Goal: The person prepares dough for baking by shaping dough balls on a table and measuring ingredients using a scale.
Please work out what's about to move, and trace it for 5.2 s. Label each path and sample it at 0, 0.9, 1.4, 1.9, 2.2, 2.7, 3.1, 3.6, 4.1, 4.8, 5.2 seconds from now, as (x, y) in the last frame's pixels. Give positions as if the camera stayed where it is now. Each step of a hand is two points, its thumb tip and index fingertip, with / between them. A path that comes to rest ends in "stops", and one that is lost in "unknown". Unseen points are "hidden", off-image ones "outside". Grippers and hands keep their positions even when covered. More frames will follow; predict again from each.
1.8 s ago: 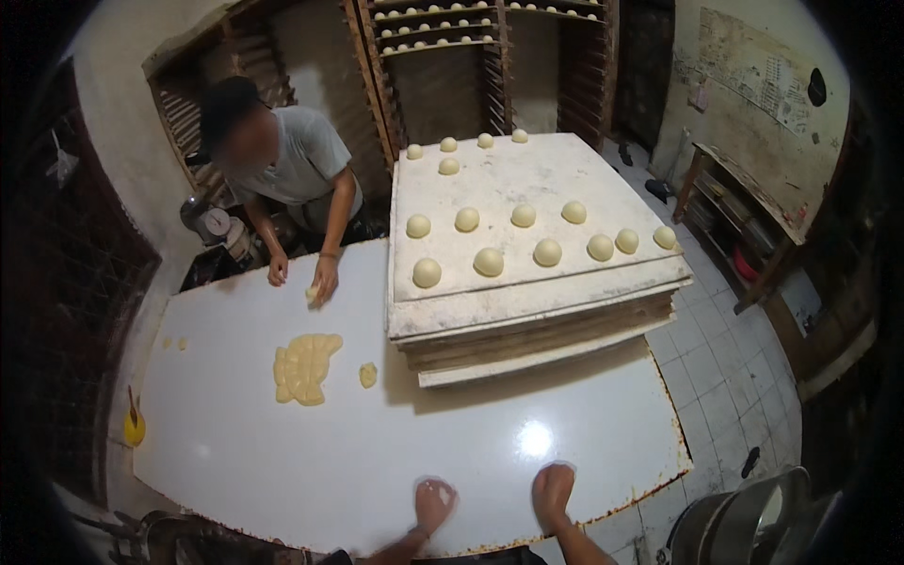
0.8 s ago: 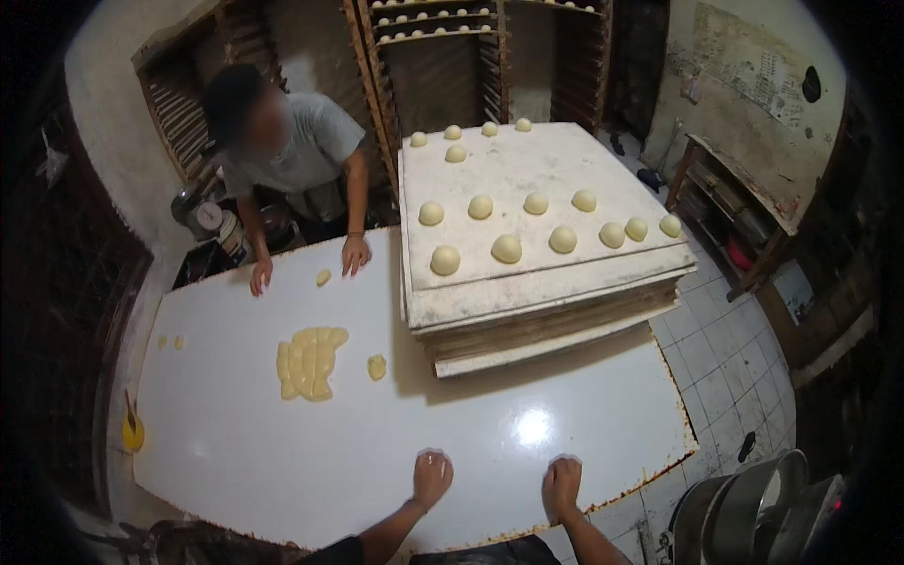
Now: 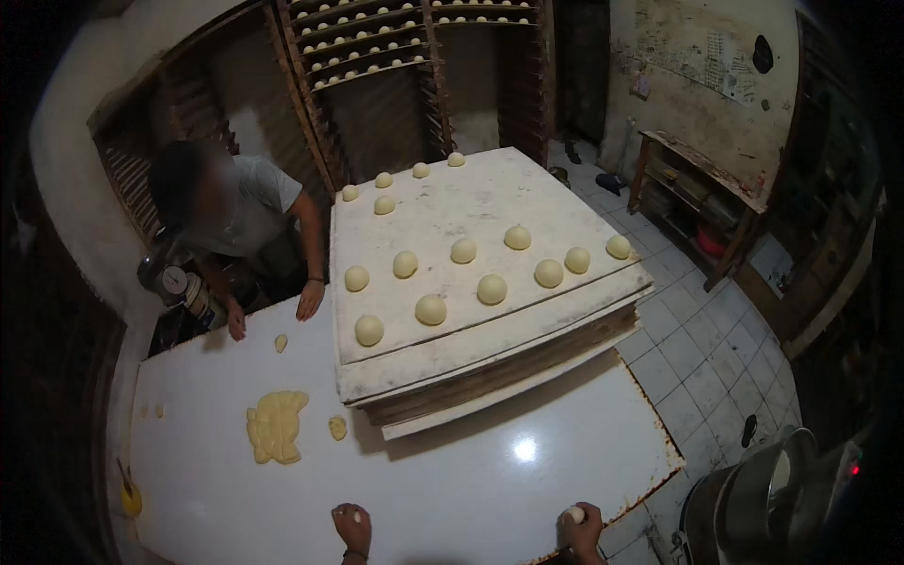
small round dough ball: (355, 517) (556, 300) (638, 399) (675, 373) (653, 220) (541, 231) stops
small round dough ball: (575, 514) (578, 216) stops
small round dough ball: hidden hidden hidden hidden hidden hidden hidden hidden hidden (429, 514) (527, 525)
small round dough ball: hidden hidden hidden hidden hidden hidden hidden hidden hidden (397, 531) (422, 527)
left hand: (361, 512)/(357, 512) (435, 284)/(437, 268) (598, 466)/(604, 453) (579, 475)/(579, 461) (557, 461)/(558, 437) (518, 252)/(514, 237) (510, 244)/(507, 224) (413, 530)/(432, 517) (287, 534)/(290, 527) (402, 529)/(400, 522) (432, 526)/(425, 520)
right hand: (572, 509)/(575, 504) (586, 220)/(580, 197) (672, 382)/(651, 386) (678, 364)/(670, 363) (658, 211)/(638, 207) (540, 230)/(524, 215) (537, 233)/(535, 215) (559, 481)/(550, 471) (319, 456)/(331, 445) (432, 514)/(437, 509) (538, 502)/(542, 499)

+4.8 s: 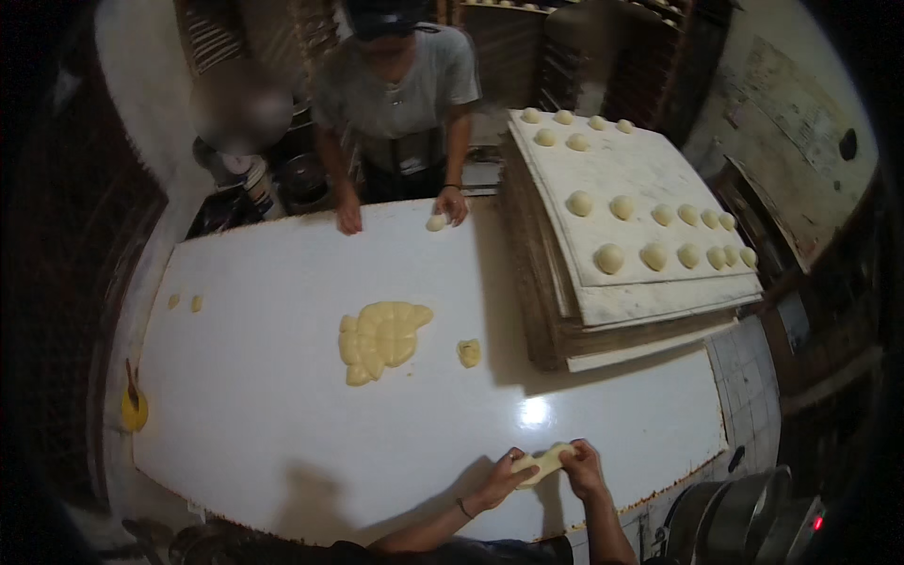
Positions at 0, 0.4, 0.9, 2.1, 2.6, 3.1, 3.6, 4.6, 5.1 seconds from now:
small round dough ball: (561, 453) (615, 476) (645, 475) (612, 472) (635, 469) (630, 171) (603, 169) stops
small round dough ball: (525, 470) (525, 467) (484, 473) (472, 461) (437, 428) (456, 458) (572, 170) (569, 162) (569, 162)
left hand: (535, 468)/(527, 460) (539, 467)/(532, 461) (503, 472)/(500, 474) (489, 455)/(486, 456) (459, 435)/(456, 436) (467, 452)/(457, 447) (579, 184)/(576, 164) (408, 455)/(401, 444) (466, 448)/(464, 447)
right hand: (562, 454)/(566, 449) (629, 455)/(631, 453) (633, 474)/(636, 472) (608, 467)/(610, 464) (648, 460)/(645, 456) (629, 183)/(626, 164) (701, 187)/(694, 162) (392, 339)/(406, 336) (475, 438)/(477, 436)

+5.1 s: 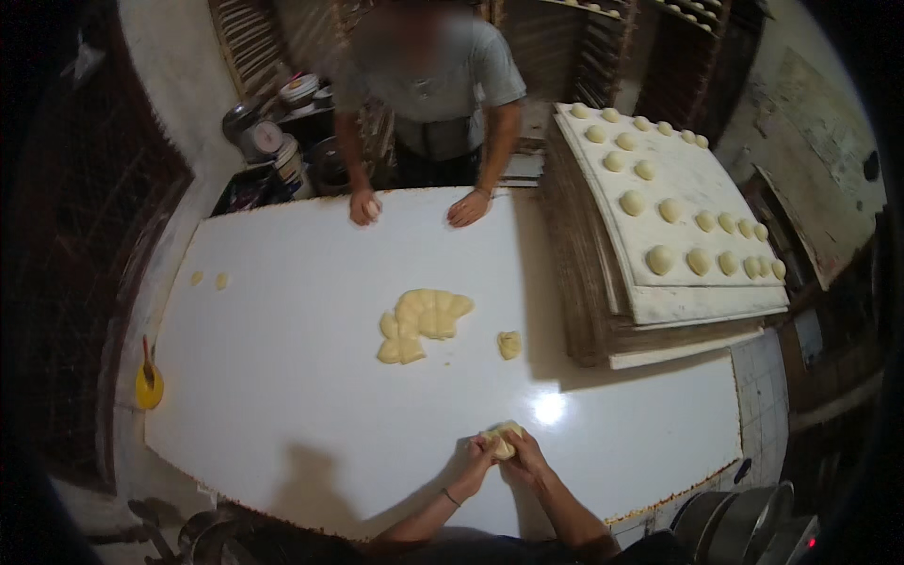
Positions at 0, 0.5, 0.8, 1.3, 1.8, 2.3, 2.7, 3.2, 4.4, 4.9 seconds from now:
small round dough ball: (510, 435) (653, 466) (678, 458) (654, 444) (669, 468) (662, 441) (645, 451) (633, 485) (701, 187) (707, 184)
small round dough ball: (493, 444) (544, 455) (502, 427) (538, 434) (508, 457) (510, 429) (520, 432) (483, 446) (650, 226) (695, 180)
left hand: (496, 442)/(493, 441) (563, 442)/(553, 431) (531, 435)/(529, 431) (552, 433)/(553, 431) (538, 448)/(536, 448) (532, 428)/(530, 430) (536, 433)/(535, 433) (514, 451)/(513, 449) (701, 230)/(689, 207) (718, 178)/(706, 158)
right hand: (506, 432)/(507, 430) (672, 463)/(675, 457) (669, 458)/(672, 455) (657, 439)/(658, 439) (662, 458)/(664, 457) (658, 441)/(659, 440) (638, 450)/(642, 449) (627, 473)/(629, 474) (701, 189)/(695, 172) (831, 368)/(814, 352)

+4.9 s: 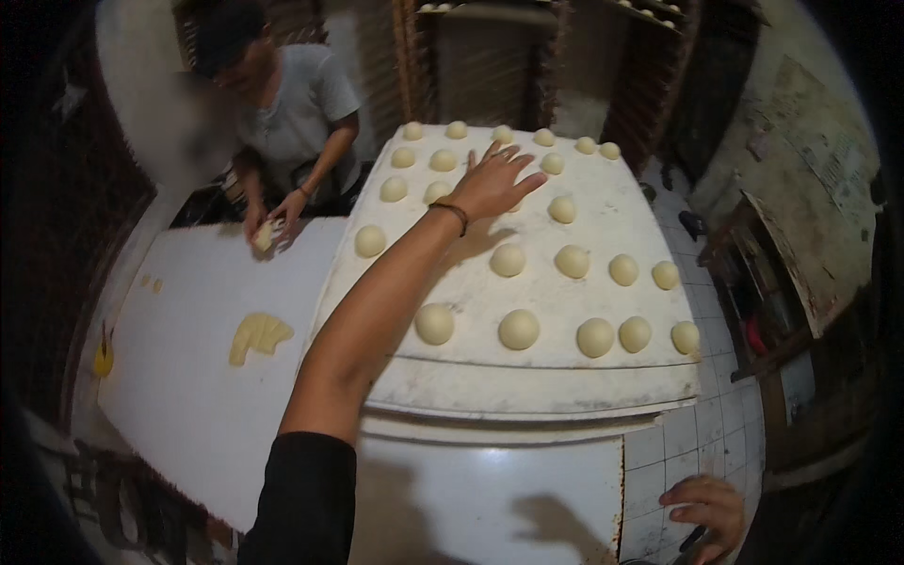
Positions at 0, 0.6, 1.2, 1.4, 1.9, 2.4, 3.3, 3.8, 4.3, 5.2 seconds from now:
small round dough ball: (511, 202) (480, 198) stops
small round dough ball: hidden hidden hidden (292, 390) (398, 511) (454, 527) (451, 546) (489, 522) (442, 552) (436, 539)
small round dough ball: hidden hidden hidden (293, 415) (345, 529) (414, 522) (351, 522) (316, 473) (327, 511) (324, 477)
large segmented dough mass: (258, 335) (258, 335) (230, 350) (237, 353) (228, 354) stops
left hand: (536, 195)/(528, 168) (265, 502)/(271, 485) (251, 357)/(254, 341) (265, 365)/(271, 345) (346, 537)/(351, 519) (414, 527)/(413, 506) (366, 514)/(363, 513) (335, 480)/(332, 481) (341, 504)/(338, 503) (333, 475)/(331, 475)
right hand: (684, 561)/(667, 512) (288, 441)/(288, 433) (268, 355)/(283, 353) (287, 393)/(299, 394) (382, 511)/(399, 510) (481, 522)/(496, 516) (443, 532)/(446, 533) (475, 519)/(476, 520) (441, 540)/(441, 541) (436, 533)/(439, 531)

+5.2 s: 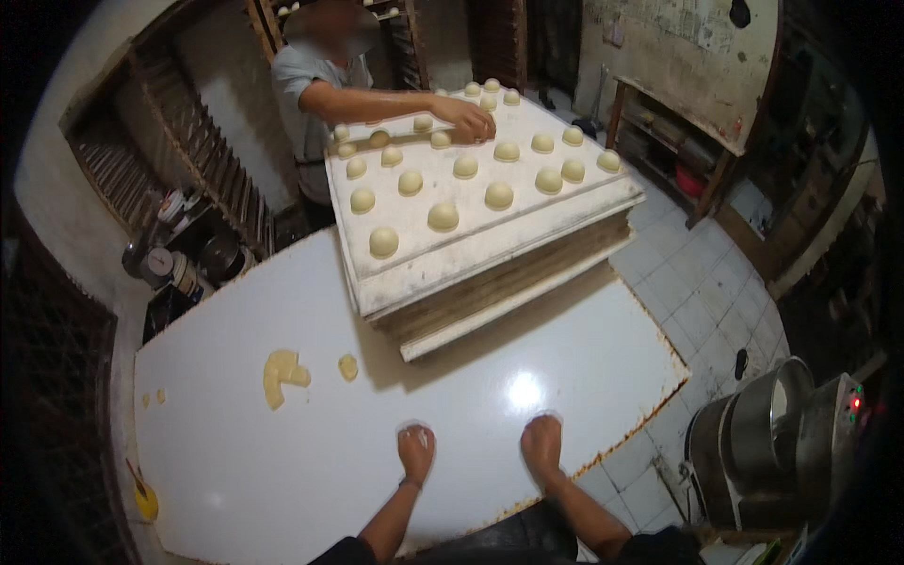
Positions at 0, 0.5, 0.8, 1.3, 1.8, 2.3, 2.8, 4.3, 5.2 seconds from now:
small round dough ball: (541, 435) (664, 229) (556, 107) (529, 107) (529, 107) (529, 107) (529, 107) hidden hidden
small round dough ball: (415, 442) (394, 458) (348, 360) (487, 119) (500, 111) (500, 111) (500, 111) hidden hidden
left hand: (423, 434)/(420, 436) (403, 454)/(394, 449) (358, 354)/(346, 348) (509, 113)/(494, 105) (593, 346)/(585, 297) outside/(397, 554) (332, 551)/(325, 541) (205, 433)/(195, 426) (167, 397)/(161, 390)
right hand: (538, 430)/(540, 426) (672, 227)/(658, 221) (554, 112)/(549, 104) (670, 152)/(649, 153) (595, 384)/(587, 378) (394, 402)/(386, 386) (362, 357)/(364, 353) (316, 397)/(324, 367) (304, 409)/(304, 386)

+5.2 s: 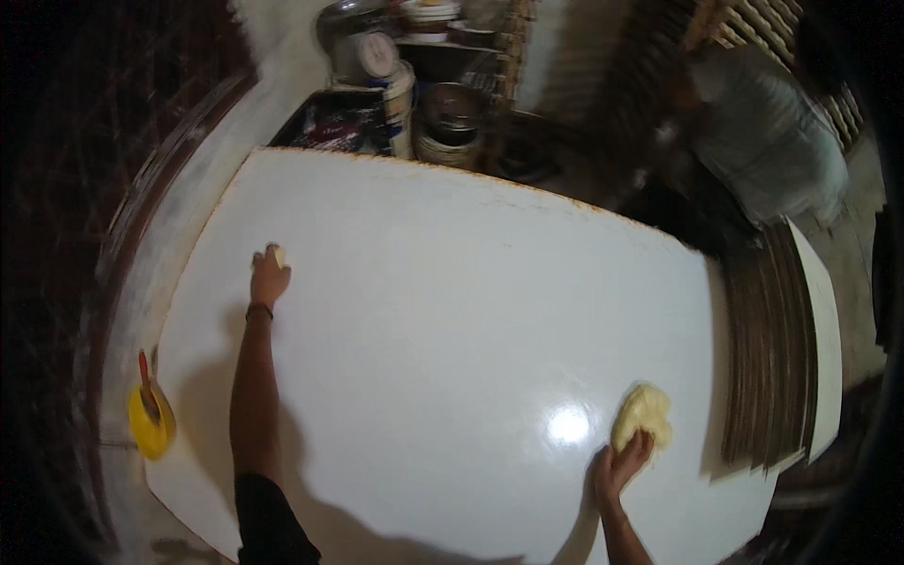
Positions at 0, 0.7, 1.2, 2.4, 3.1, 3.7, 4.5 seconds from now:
large segmented dough mass: (643, 418) (643, 414) (638, 445) outside hidden (773, 535) (725, 523)
left hand: (289, 265)/(281, 246) (617, 474)/(623, 448) (542, 551)/(534, 538) outside/(702, 550) outside (770, 517)/(765, 524) (712, 518)/(706, 507)
right hand: (612, 452)/(640, 431) (679, 452)/(681, 443) (595, 464)/(597, 428) outside unknown

